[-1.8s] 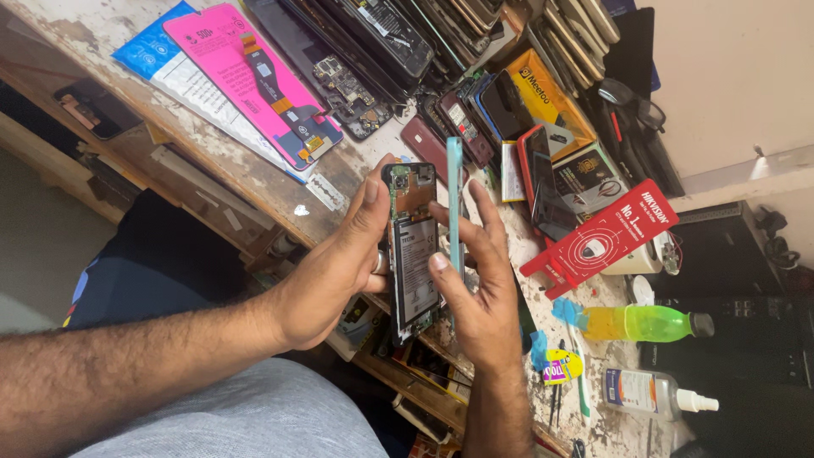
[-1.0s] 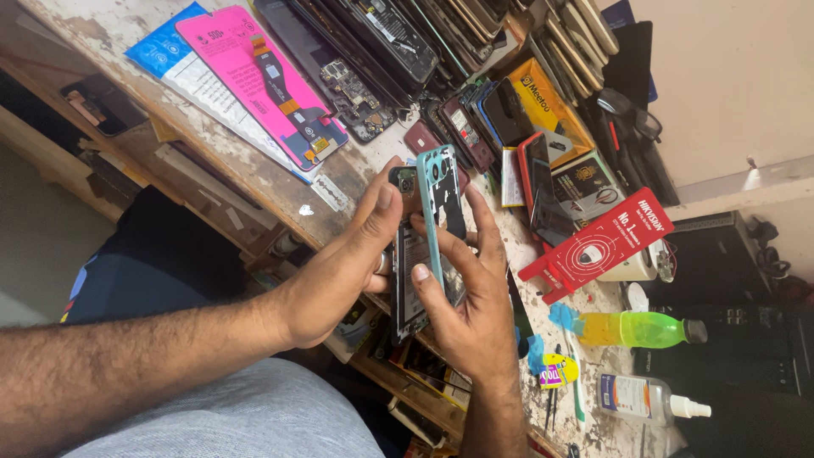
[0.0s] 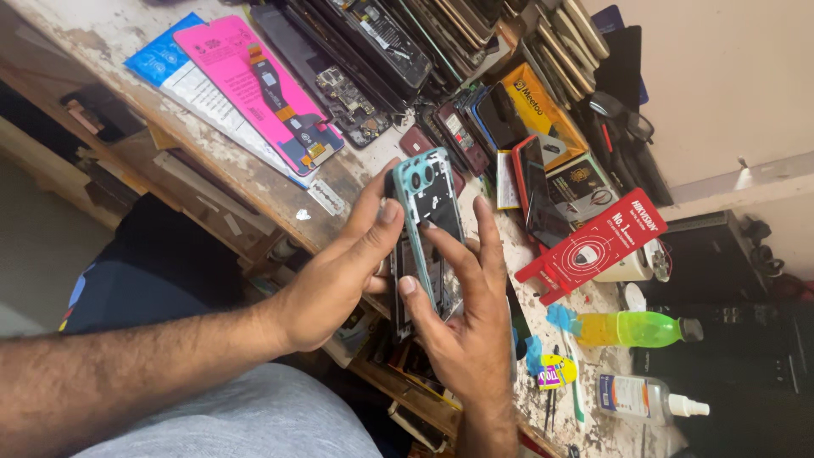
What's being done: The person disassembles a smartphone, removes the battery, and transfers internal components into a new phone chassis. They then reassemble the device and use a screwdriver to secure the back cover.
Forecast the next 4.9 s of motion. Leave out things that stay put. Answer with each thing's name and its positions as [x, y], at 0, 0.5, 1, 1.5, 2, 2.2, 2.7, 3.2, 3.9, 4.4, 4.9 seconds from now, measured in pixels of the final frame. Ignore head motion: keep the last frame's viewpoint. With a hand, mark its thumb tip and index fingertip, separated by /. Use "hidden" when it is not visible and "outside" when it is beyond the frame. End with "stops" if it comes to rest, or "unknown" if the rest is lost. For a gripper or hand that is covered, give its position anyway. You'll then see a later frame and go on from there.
black phone body with battery: [417, 249] [417, 238] [408, 227] [386, 199] [350, 200] [344, 207] [348, 261] [348, 272] [344, 277] [342, 279] [355, 286]
teal phone frame: [432, 235] [418, 236] [408, 224] [387, 197] [350, 198] [345, 205] [349, 259] [349, 270] [344, 276] [343, 278] [355, 285]
left hand: [387, 208]/[394, 164] [406, 260]/[390, 158] [387, 236]/[369, 139] [364, 217]/[345, 115] [328, 222]/[311, 111] [319, 238]/[306, 121] [319, 280]/[327, 158] [319, 289]/[336, 180] [320, 290]/[325, 184] [312, 288]/[330, 187] [324, 295]/[352, 190]
right hand: [406, 284]/[433, 230] [390, 281]/[453, 225] [432, 299]/[501, 272] [396, 311]/[372, 311] [397, 300]/[376, 294] [427, 294]/[406, 288] [405, 294]/[394, 283] [399, 293]/[393, 285] [389, 274]/[396, 268] [415, 264]/[420, 262] [403, 294]/[393, 290]

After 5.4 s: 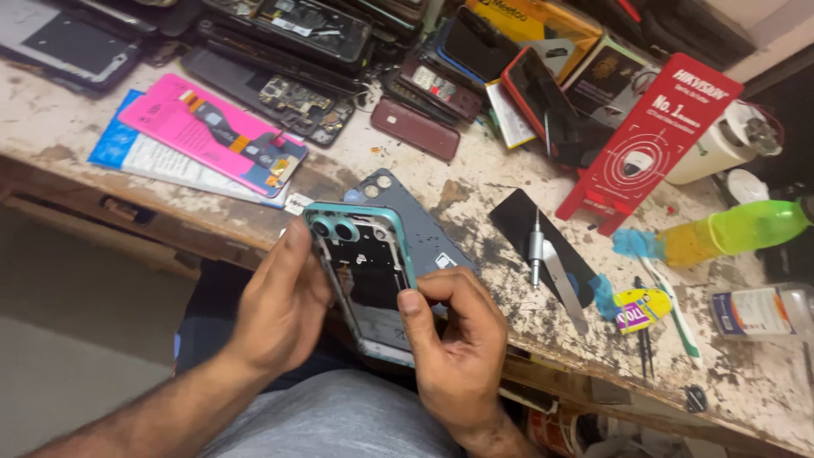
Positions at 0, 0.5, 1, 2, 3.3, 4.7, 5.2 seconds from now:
black phone body with battery: [369, 288] [376, 305] [363, 313] [415, 291] [447, 245] [333, 253] [348, 276]
teal phone frame: [369, 285] [376, 300] [364, 308] [415, 289] [446, 244] [333, 252] [348, 274]
left hand: [309, 234]/[352, 206] [328, 232]/[358, 235] [316, 243]/[345, 237] [369, 280]/[406, 285] [369, 289]/[405, 270] [337, 241]/[331, 201] [365, 271]/[358, 220]
right hand: [406, 297]/[412, 300] [403, 277]/[412, 260] [405, 280]/[410, 270] [506, 241]/[498, 238] [546, 193]/[517, 175] [449, 275]/[464, 259] [464, 274]/[479, 269]

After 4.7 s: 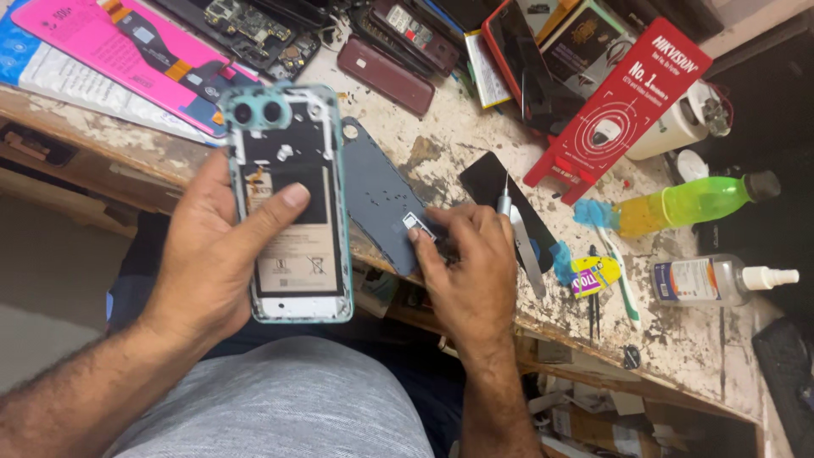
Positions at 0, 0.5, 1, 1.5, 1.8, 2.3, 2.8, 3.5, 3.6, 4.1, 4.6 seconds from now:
black phone body with battery: [291, 206] [308, 232] [345, 249] [337, 244] [338, 249] [348, 262] [353, 253] [362, 252] [361, 252] [352, 267] [345, 318]
teal phone frame: [291, 205] [308, 229] [345, 248] [337, 243] [338, 248] [348, 260] [353, 252] [361, 251] [361, 251] [352, 265] [350, 320]
white SIM tray: [418, 228] [427, 227] [384, 240] [373, 242] [377, 244] [388, 257] [392, 253] [398, 258] [397, 258] [472, 240] [452, 233]
small white SIM card: [411, 221] [417, 224] [392, 250] [413, 222] [424, 223] [444, 223] [438, 234] [402, 245] [400, 244] hidden hidden
left hand: [297, 193]/[291, 148] [327, 227]/[321, 171] [373, 247]/[377, 248] [365, 244]/[363, 244] [368, 246]/[367, 250] [376, 260]/[375, 259] [378, 257]/[376, 253] [390, 265]/[381, 256] [391, 263]/[381, 255] [375, 256]/[392, 225] [360, 274]/[401, 236]
right hand: [415, 237]/[431, 221] [430, 237]/[445, 232] [404, 251]/[412, 241] [416, 228]/[424, 220] [416, 231]/[427, 221] [452, 227]/[456, 212] [441, 242]/[445, 219] [413, 249]/[416, 235] [412, 247]/[415, 233] [485, 238]/[485, 232] [470, 235]/[468, 228]

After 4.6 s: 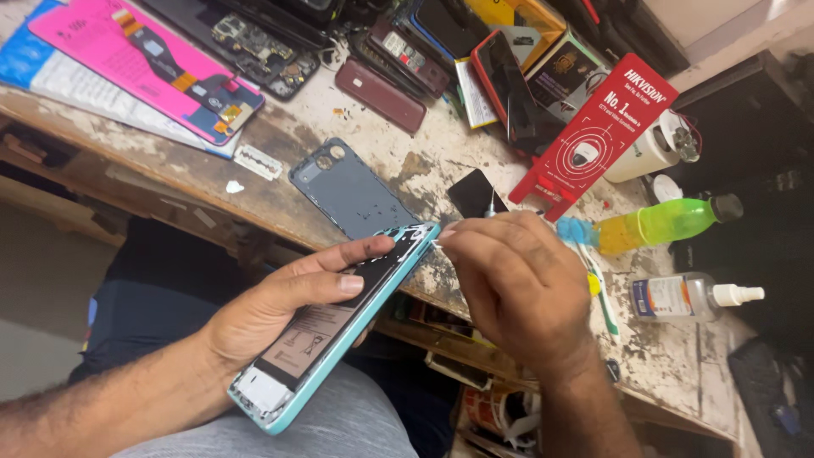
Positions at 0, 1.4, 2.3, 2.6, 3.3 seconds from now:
black phone body with battery: [333, 323] [330, 356] [327, 340] [324, 347] [316, 351]
teal phone frame: [338, 326] [337, 362] [329, 343] [325, 350] [317, 354]
white SIM tray: [439, 242] [444, 289] [420, 270] [424, 270] [410, 282]
left hand: [350, 280]/[391, 246] [358, 311]/[409, 289] [344, 304]/[394, 287] [346, 306]/[394, 292] [341, 306]/[390, 294]
right hand: [457, 244]/[455, 237] [440, 291]/[455, 269] [428, 275]/[434, 247] [431, 275]/[442, 249] [417, 305]/[411, 284]

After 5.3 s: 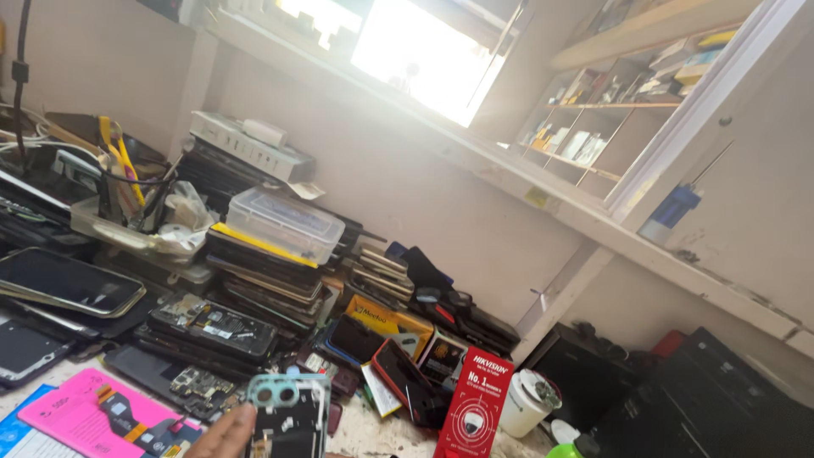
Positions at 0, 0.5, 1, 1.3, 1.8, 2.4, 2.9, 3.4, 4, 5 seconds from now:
black phone body with battery: [286, 433] [271, 411] [278, 439] outside outside outside outside outside outside outside
teal phone frame: [286, 430] [271, 408] [278, 436] outside outside outside outside outside outside outside
left hand: [257, 388]/[262, 378] [236, 374]/[244, 366] [229, 405]/[257, 399] [205, 437]/[239, 431] outside/[248, 449] outside/[219, 397] outside/[287, 430] outside/[291, 448] outside/[289, 456] outside

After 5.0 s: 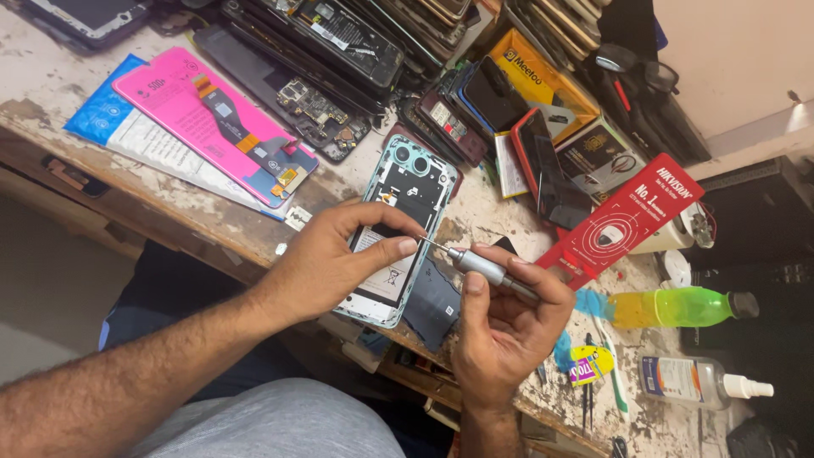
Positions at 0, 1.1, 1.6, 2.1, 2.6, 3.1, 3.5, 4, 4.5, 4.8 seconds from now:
black phone body with battery: [397, 233] [389, 206] [380, 188] [385, 189] [379, 193] [369, 194] [370, 194] [357, 185] [372, 198] [382, 206]
teal phone frame: [397, 232] [389, 204] [380, 187] [385, 188] [380, 192] [370, 193] [370, 193] [358, 184] [372, 197] [383, 205]
silver precision screwdriver: [486, 268] [495, 290] [459, 308] [445, 301] [445, 297] [460, 287] [465, 292] [470, 300] [503, 281] [473, 260]
left hand: [412, 247]/[418, 237] [398, 232]/[408, 187] [376, 236]/[395, 167] [380, 236]/[402, 167] [379, 238]/[396, 169] [371, 237]/[385, 168] [371, 235]/[386, 164] [361, 227]/[371, 158] [389, 228]/[400, 209] [398, 234]/[408, 220]
right hand: [475, 276]/[522, 266] [488, 293]/[532, 287] [459, 314]/[489, 302] [459, 312]/[475, 290] [448, 311]/[459, 284] [440, 306]/[446, 267] [434, 300]/[439, 270] [455, 303]/[459, 288] [483, 282]/[492, 268] [465, 262]/[474, 243]

